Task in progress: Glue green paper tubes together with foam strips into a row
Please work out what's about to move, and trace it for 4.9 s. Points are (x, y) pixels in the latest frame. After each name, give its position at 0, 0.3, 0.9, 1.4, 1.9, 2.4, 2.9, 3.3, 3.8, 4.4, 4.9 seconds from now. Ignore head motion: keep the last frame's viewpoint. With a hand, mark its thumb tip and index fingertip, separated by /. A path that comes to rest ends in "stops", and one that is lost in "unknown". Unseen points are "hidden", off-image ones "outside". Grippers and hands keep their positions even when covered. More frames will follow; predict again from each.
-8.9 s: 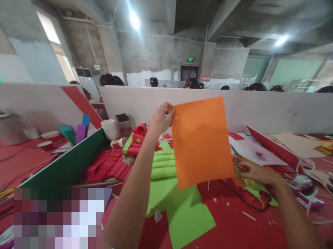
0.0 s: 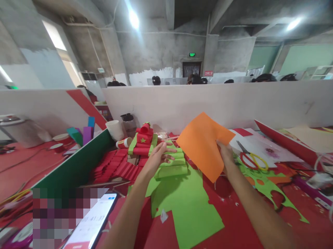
orange paper sheet: (205, 144) (198, 146) (189, 151) (210, 168) (229, 163) (215, 185) (223, 192) (217, 196) (207, 198) (200, 206) (200, 206)
row of green paper tubes: (172, 163) (172, 163) (172, 163) (172, 163) (168, 161) (166, 156) (168, 153) (168, 152) (173, 144) (163, 149) (166, 152)
left hand: (168, 144)/(172, 145) (177, 153)/(178, 145) (167, 148)/(167, 146) (176, 156)/(178, 152) (170, 175)/(182, 160) (169, 170)/(179, 155) (169, 166)/(179, 154) (169, 162)/(178, 153) (165, 152)/(166, 145) (158, 142)/(150, 138) (163, 150)/(155, 139)
right hand: (217, 140)/(218, 137) (215, 140)/(220, 134) (232, 133)/(217, 134) (220, 146)/(219, 143) (233, 142)/(230, 138) (224, 153)/(217, 146) (231, 160)/(227, 158) (224, 161)/(216, 161) (215, 162)/(206, 161) (208, 155)/(205, 155) (204, 158)/(206, 153)

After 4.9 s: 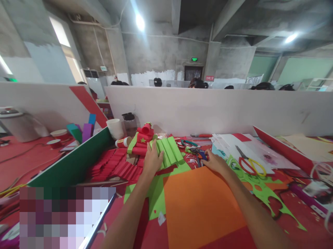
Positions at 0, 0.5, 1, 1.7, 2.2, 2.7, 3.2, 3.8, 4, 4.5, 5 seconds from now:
row of green paper tubes: (166, 153) (171, 154) stops
blue-grey pen: hidden hidden hidden (193, 160) (187, 158) (176, 181) (179, 179) (181, 173) (182, 172) (175, 171) (177, 172)
left hand: (163, 151)/(156, 140) (168, 153)/(167, 151) (166, 155)/(169, 156) (186, 165)/(191, 163) (183, 163)/(184, 163) (164, 172)/(163, 159) (154, 170)/(155, 161) (163, 193)/(154, 186) (163, 192)/(154, 184) (161, 192)/(154, 184) (157, 192)/(150, 187)
right hand: (204, 161)/(205, 157) (210, 156)/(211, 152) (197, 164)/(195, 162) (196, 150)/(193, 151) (184, 156)/(184, 159) (175, 193)/(172, 188) (181, 200)/(181, 188) (180, 190)/(180, 180) (180, 185)/(177, 175) (169, 173)/(170, 175) (171, 176)/(173, 178)

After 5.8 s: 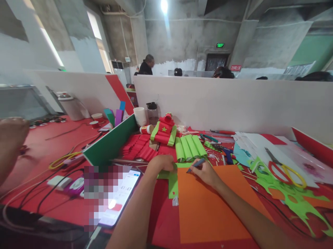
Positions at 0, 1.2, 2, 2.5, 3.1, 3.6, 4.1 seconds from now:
blue-grey pen: (196, 165) (190, 168) (189, 169) (190, 167) (192, 166) (197, 165) (190, 168)
right hand: (191, 168)/(192, 170) (188, 169)/(187, 170) (188, 170)/(186, 171) (189, 168)/(187, 170) (191, 166)/(190, 167) (195, 163)/(197, 166) (189, 168)/(188, 169)

